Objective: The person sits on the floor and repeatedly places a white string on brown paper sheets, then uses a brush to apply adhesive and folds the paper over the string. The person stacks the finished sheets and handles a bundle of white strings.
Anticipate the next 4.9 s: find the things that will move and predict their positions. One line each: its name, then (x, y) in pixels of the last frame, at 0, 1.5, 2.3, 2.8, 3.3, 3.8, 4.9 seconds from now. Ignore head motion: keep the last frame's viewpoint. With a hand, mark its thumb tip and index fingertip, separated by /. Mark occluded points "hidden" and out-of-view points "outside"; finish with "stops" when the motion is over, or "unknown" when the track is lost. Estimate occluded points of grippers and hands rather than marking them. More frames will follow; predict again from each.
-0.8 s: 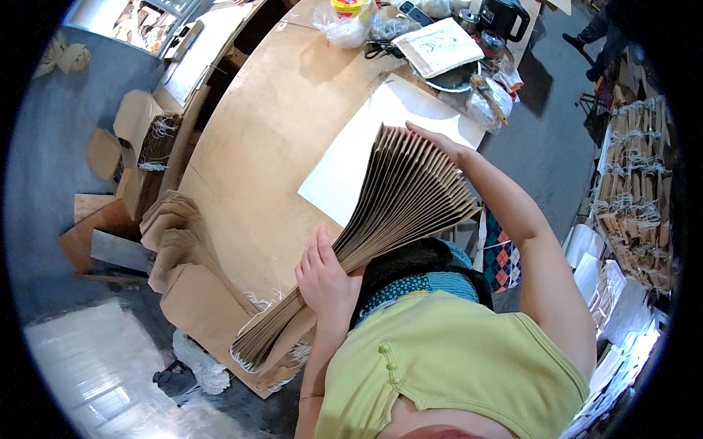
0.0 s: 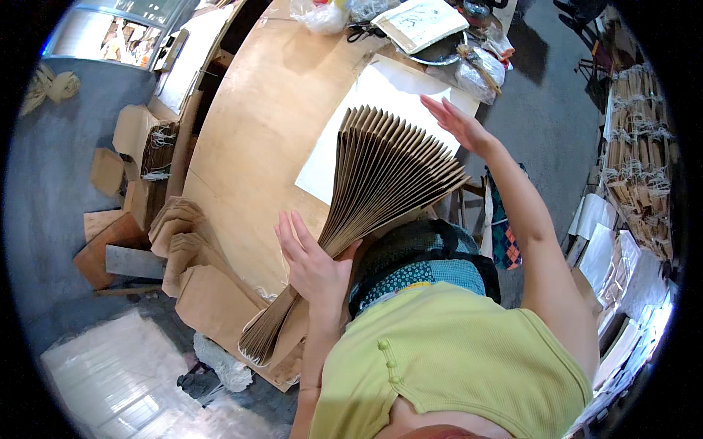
left hand: (353, 237)/(293, 209) (353, 235)/(328, 244) (356, 235)/(328, 241) (356, 235)/(329, 240) (357, 235)/(329, 242) stops
right hand: (436, 102)/(415, 101) (441, 192)/(439, 184) (437, 193)/(427, 181) (426, 190)/(411, 170) (416, 190)/(408, 169) (407, 189)/(399, 165) (389, 199)/(367, 156)

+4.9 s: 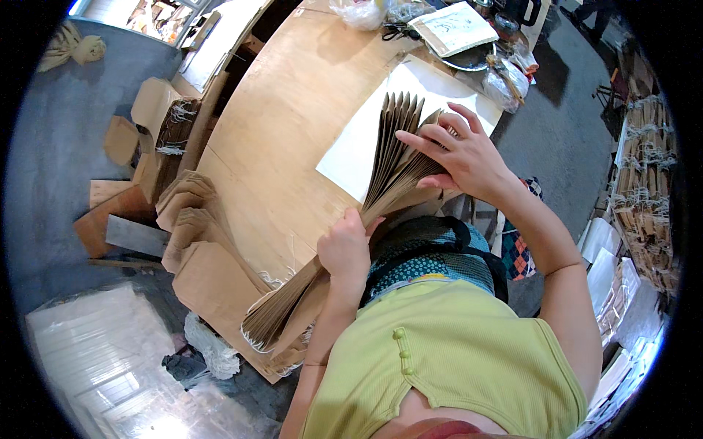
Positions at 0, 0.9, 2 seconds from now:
stack of brown paper bags with white string handles: (379, 201) (367, 216) (327, 259)
left hand: (381, 217)/(353, 227) (373, 234)/(358, 201) (240, 315)/(230, 308)
right hand: (421, 182)/(405, 137) (427, 173)/(421, 142) (425, 178)/(404, 155)

